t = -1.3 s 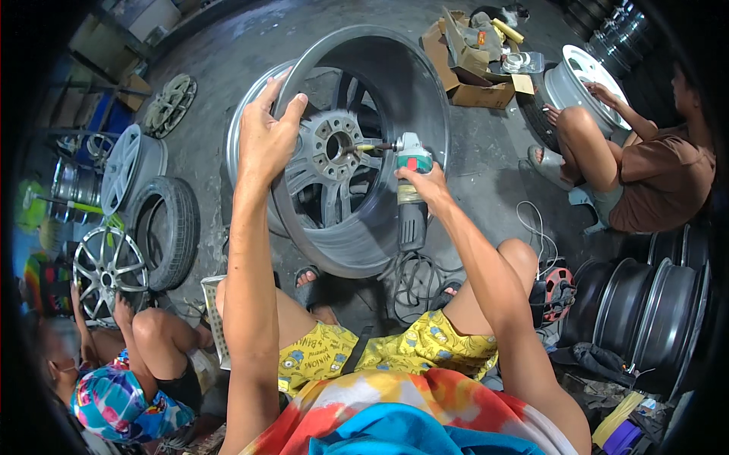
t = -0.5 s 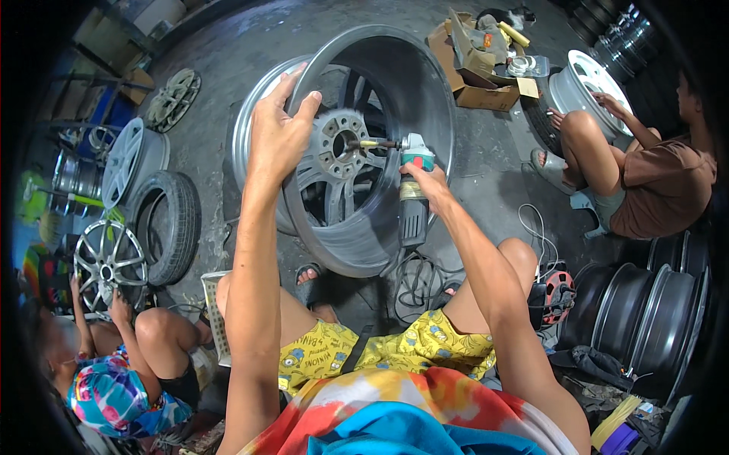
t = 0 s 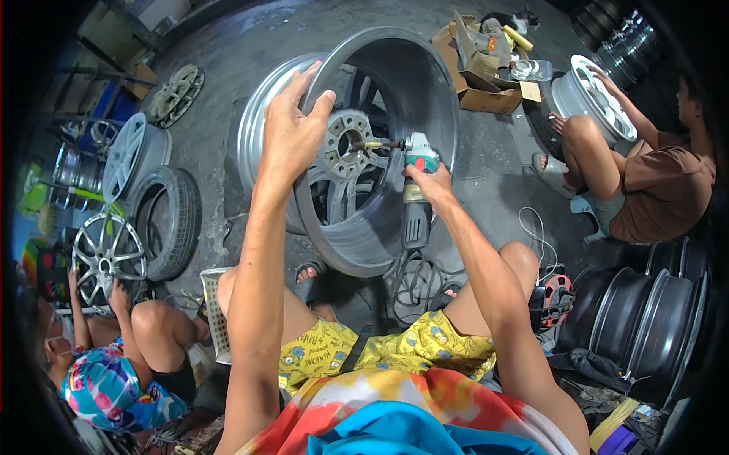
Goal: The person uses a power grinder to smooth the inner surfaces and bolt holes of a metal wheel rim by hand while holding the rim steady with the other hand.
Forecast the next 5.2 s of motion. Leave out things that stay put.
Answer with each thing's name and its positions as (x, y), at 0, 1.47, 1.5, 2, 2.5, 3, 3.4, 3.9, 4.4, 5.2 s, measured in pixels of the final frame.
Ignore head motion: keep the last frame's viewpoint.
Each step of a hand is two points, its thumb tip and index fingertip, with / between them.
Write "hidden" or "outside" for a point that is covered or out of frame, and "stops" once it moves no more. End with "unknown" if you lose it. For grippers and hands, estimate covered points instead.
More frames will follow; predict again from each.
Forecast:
large silver alloy wheel rim: (351, 149) (345, 156) (344, 156) (342, 158) (341, 159) (339, 161) (340, 162) (335, 164) (337, 163) (341, 157)
teal and black angle grinder: (418, 188) (417, 169) (417, 170) (417, 177) (418, 187) (418, 189) (405, 171) (408, 165) (411, 172) (420, 185)
right hand: (405, 169)/(427, 166) (398, 164)/(430, 137) (398, 166)/(429, 138) (400, 171)/(429, 142) (401, 176)/(430, 153) (402, 178)/(434, 162) (391, 170)/(416, 134) (393, 168)/(418, 133) (393, 170)/(422, 141) (402, 172)/(434, 160)

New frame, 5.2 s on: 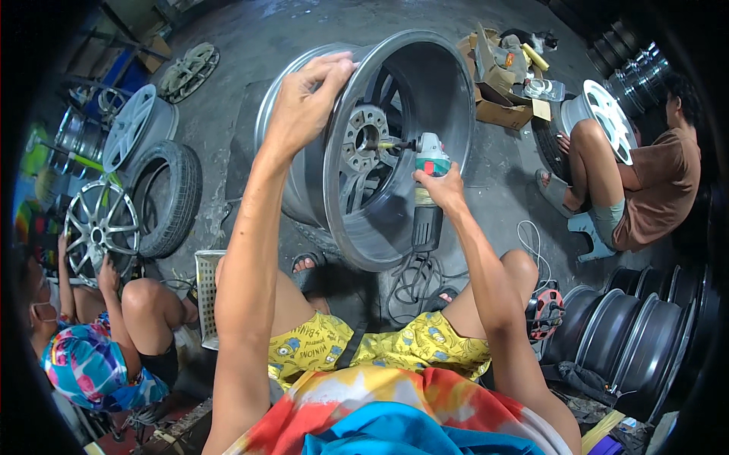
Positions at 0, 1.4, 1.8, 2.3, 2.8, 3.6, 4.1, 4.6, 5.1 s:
large silver alloy wheel rim: (364, 148) (368, 139) (370, 139) (376, 146) (367, 142) (373, 131) (367, 130) (358, 139) (347, 137)
teal and black angle grinder: (429, 188) (421, 199) (422, 199) (441, 201) (447, 199) (448, 206) (473, 218) (461, 213) (447, 210)
left hand: (347, 63)/(354, 63) (289, 64)/(298, 59) (295, 65)/(305, 58) (316, 71)/(312, 66) (265, 132)/(278, 151) (283, 79)/(279, 112) (265, 108)/(274, 126) (258, 150)/(274, 157) (266, 92)/(269, 101)
right hand: (415, 173)/(446, 165) (414, 179)/(414, 187) (414, 180)/(415, 187) (434, 178)/(436, 182) (438, 176)/(444, 176) (440, 184)/(450, 181) (465, 195)/(468, 192) (452, 192)/(457, 188) (440, 187)/(447, 182)

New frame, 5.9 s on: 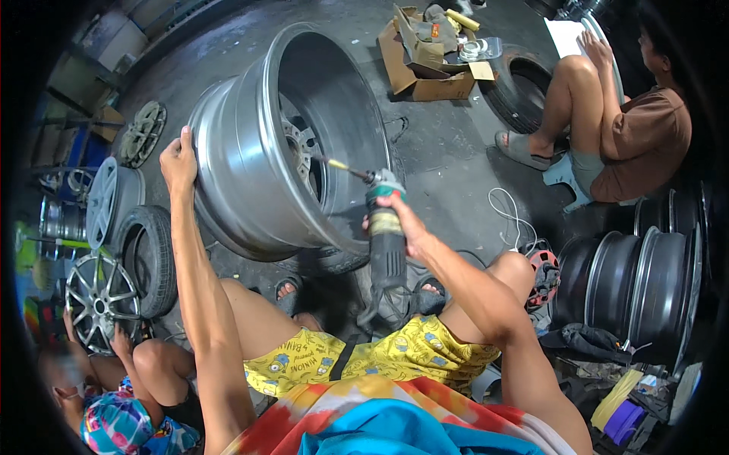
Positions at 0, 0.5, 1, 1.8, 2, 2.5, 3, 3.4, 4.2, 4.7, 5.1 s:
large silver alloy wheel rim: (290, 148) (287, 162) (274, 160) (270, 161) (270, 161) (270, 161) (278, 165) stops
teal and black angle grinder: (386, 223) (364, 220) (352, 195) (340, 169) (333, 166) (322, 156) (327, 166) (334, 179) (333, 167) (335, 177) (336, 178)
left hand: (187, 126)/(189, 142) (184, 120)/(184, 127) (240, 80)/(246, 77) (365, 222)/(334, 201) (369, 222)/(339, 200) (336, 199)/(332, 198) (175, 140)/(167, 147) (181, 141)/(171, 148) (187, 141)/(168, 145) stops
right hand: (379, 197)/(369, 210) (354, 198)/(350, 207) (338, 176)/(344, 173) (322, 171)/(351, 140) (320, 171)/(342, 131) (317, 177)/(337, 134) (317, 171)/(332, 131) (317, 182)/(339, 147) (319, 174)/(342, 137) (320, 178)/(342, 144) (318, 179)/(343, 148)

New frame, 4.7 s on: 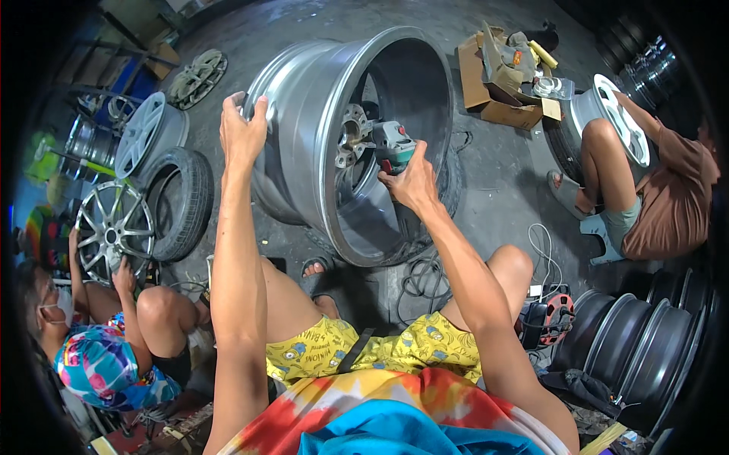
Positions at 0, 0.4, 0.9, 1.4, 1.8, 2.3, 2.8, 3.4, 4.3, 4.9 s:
teal and black angle grinder: (400, 171) (400, 172) (397, 162) (401, 163) (414, 174) (412, 189) (412, 193) (414, 186) (415, 193) (412, 171)
left hand: (263, 93)/(238, 91) (265, 94)/(239, 91) (266, 96)/(240, 93) (263, 98)/(237, 93) (249, 98)/(238, 112) stops
right hand: (385, 168)/(415, 141) (383, 168)/(414, 145) (386, 167)/(415, 132) (384, 167)/(417, 139) (401, 155)/(422, 150) (404, 166)/(402, 172) (403, 172)/(402, 176) (403, 167)/(416, 166) (404, 171)/(412, 171) (396, 160)/(429, 148)

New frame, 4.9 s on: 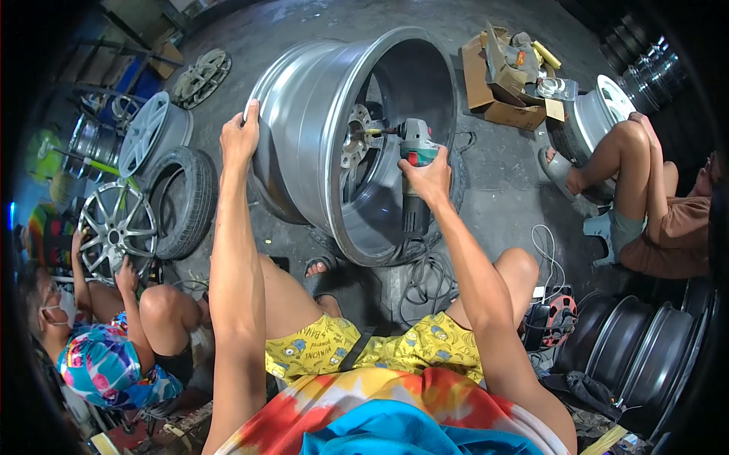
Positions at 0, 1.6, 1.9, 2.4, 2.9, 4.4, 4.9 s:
teal and black angle grinder: (417, 173) (414, 199) (411, 198) (414, 178) (423, 179) (394, 172) (396, 173)
left hand: (255, 97)/(248, 111) (253, 120)/(254, 128) (247, 140)/(259, 153) (254, 159)/(261, 163) (264, 78)/(255, 98) (397, 243)/(393, 208) (395, 219)/(372, 171)
right hand: (401, 161)/(435, 150) (407, 178)/(402, 184) (405, 176)/(401, 182) (400, 165)/(436, 151) (407, 165)/(440, 155) (379, 168)/(414, 139) (374, 167)/(412, 144)

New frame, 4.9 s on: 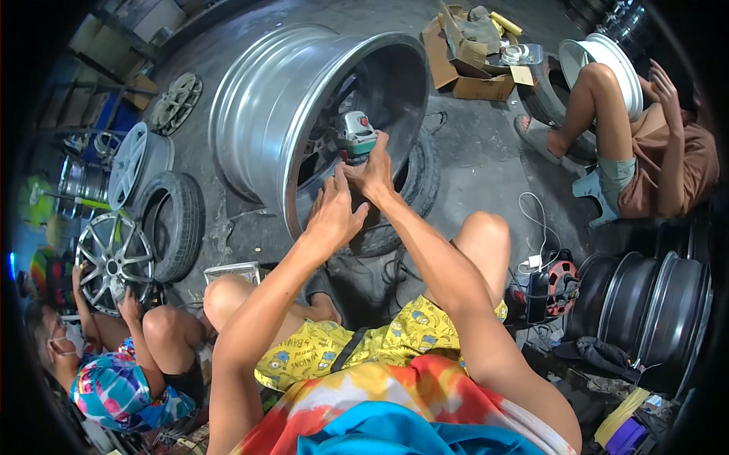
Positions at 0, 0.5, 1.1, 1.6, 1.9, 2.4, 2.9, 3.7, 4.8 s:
left hand: (365, 206)/(335, 163) (378, 200)/(337, 158) (386, 193)/(360, 166) (380, 193)/(357, 169) (387, 189)/(354, 174) (392, 192)/(363, 166) (390, 195)/(346, 173) (379, 195)/(332, 172) (387, 200)/(348, 174)
right hand: (339, 160)/(373, 131) (345, 152)/(375, 147) (346, 162)/(376, 136) (344, 157)/(375, 134) (346, 159)/(377, 138) (346, 159)/(376, 133) (348, 159)/(380, 140) (339, 158)/(375, 144) (354, 156)/(390, 151)

